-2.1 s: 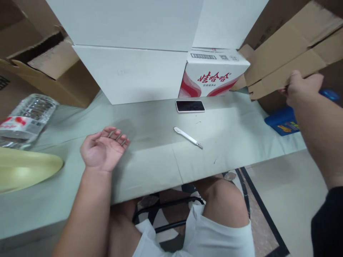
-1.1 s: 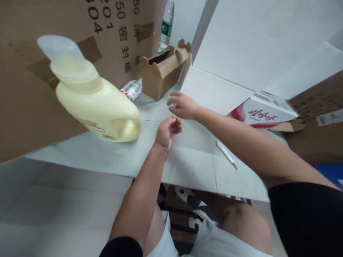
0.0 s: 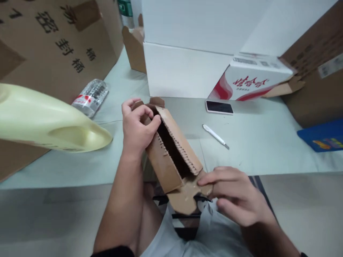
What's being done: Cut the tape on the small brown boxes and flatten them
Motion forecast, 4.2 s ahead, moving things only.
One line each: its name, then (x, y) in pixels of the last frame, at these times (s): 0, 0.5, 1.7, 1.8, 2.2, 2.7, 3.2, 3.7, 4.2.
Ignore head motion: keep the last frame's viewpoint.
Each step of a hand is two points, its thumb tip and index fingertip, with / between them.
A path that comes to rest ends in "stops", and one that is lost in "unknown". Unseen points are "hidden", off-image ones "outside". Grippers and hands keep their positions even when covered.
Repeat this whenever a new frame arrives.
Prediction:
small brown cardboard box: (170, 151) (182, 133) (187, 113) (201, 111) (203, 129) (199, 129) (199, 129) (201, 127) (201, 126)
white utility knife: (215, 136) (215, 136) (215, 136) (215, 136) (215, 136) (215, 136) (217, 135) (280, 127) (263, 159)
left hand: (157, 115)/(151, 119) (142, 111)/(135, 102) unknown
right hand: (211, 196)/(209, 200) (208, 164)/(201, 153) (213, 169)/(207, 141) (216, 172)/(218, 143) (221, 150)/(216, 139) (212, 154)/(203, 143) (216, 139)/(215, 133) (249, 131)/(249, 125) (234, 149)/(236, 151)

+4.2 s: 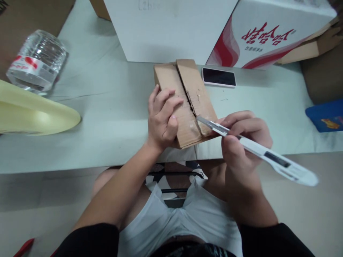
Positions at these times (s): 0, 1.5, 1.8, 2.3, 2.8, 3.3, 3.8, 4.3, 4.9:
small brown cardboard box: (185, 102) (187, 103) (187, 104) (189, 101) (192, 103) (191, 98) (194, 96) stops
white utility knife: (260, 151) (260, 159) (276, 169) (221, 118) (220, 104) stops
left hand: (177, 117)/(184, 103) (175, 118)/(183, 104) (175, 118)/(182, 104) (173, 117)/(181, 102) (183, 120)/(188, 115) (191, 132)/(201, 127) (202, 138)/(201, 131) (207, 139)/(204, 128) (208, 135)/(200, 132)
right hand: (221, 135)/(225, 136) (217, 143)/(219, 144) (223, 147)/(226, 154) (221, 123)/(223, 113) (207, 140)/(213, 116) (217, 122)/(215, 115) (219, 123)/(216, 116) stops

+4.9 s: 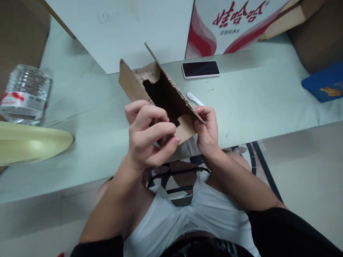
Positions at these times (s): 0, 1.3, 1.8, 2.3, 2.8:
small brown cardboard box: (162, 98) (163, 96) (145, 91) (135, 97) (150, 96)
left hand: (179, 136)/(173, 134) (184, 132)/(192, 116) (155, 125)/(146, 102) (130, 126)/(114, 100) (141, 131)/(130, 108)
right hand: (195, 121)/(194, 115) (196, 121)/(193, 114) (194, 116)/(190, 113) (176, 130)/(170, 114) (179, 127)/(181, 108)

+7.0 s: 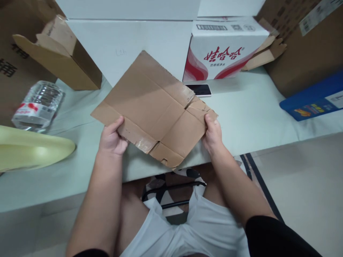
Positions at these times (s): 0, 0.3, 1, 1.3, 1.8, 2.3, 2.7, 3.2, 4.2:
small brown cardboard box: (154, 111) (151, 93) outside (321, 29) (260, 54) stops
small brown cardboard box: (64, 59) (64, 59) (64, 59) (64, 59) (64, 59) (64, 59) (67, 63) (82, 80) (131, 132)
left hand: (123, 116)/(123, 111) (117, 114)/(119, 108) (110, 111)/(119, 113) (112, 109)/(121, 114) (107, 107)/(118, 113) (50, 120)/(67, 123) (54, 121)/(62, 124) (44, 122)/(61, 124) (106, 110)/(98, 112)
right hand: (205, 113)/(201, 111) (189, 126)/(188, 129) (322, 99)/(322, 110) (291, 67)/(292, 70) (256, 86)/(256, 85) (131, 87)/(126, 87) (73, 76)/(67, 71) unknown

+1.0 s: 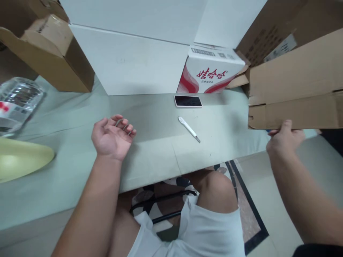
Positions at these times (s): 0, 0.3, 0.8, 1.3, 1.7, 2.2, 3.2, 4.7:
small brown cardboard box: (297, 89) (281, 66) (239, 78) stops
small brown cardboard box: (54, 57) (54, 57) (54, 57) (54, 57) (59, 63) (77, 82) (131, 139) (142, 128)
left hand: (108, 116)/(118, 118) (112, 114)/(120, 120) (108, 112)/(118, 118) (41, 122)/(62, 126) (43, 124)/(55, 128) (33, 125)/(53, 128) (109, 115)/(100, 117) (111, 118)/(94, 100)
right hand: (287, 116)/(288, 124) (264, 90)/(265, 92) (239, 102)/(240, 102) (132, 94)/(127, 93) (66, 77)/(59, 71) unknown

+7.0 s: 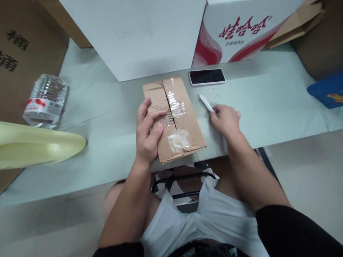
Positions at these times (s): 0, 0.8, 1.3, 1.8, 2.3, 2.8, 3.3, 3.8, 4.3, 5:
small brown cardboard box: (173, 118) (174, 117) (174, 117) (174, 117) (174, 117) (175, 118) (175, 117) (176, 118) (160, 113) (165, 102)
white utility knife: (209, 107) (243, 147) (241, 150) (244, 149) (246, 148) (250, 147) (250, 146) (266, 140) (205, 123) (206, 122)
left hand: (163, 126)/(166, 115) (171, 128)/(169, 116) (169, 130)/(170, 116) (169, 129)/(170, 117) (168, 128)/(169, 116) (168, 128)/(170, 117) (168, 128)/(167, 116) (166, 129)/(166, 115) (142, 120)/(145, 108) (142, 115)/(151, 114)
right hand: (211, 113)/(210, 113) (202, 139)/(209, 142) (207, 142)/(208, 146) unknown

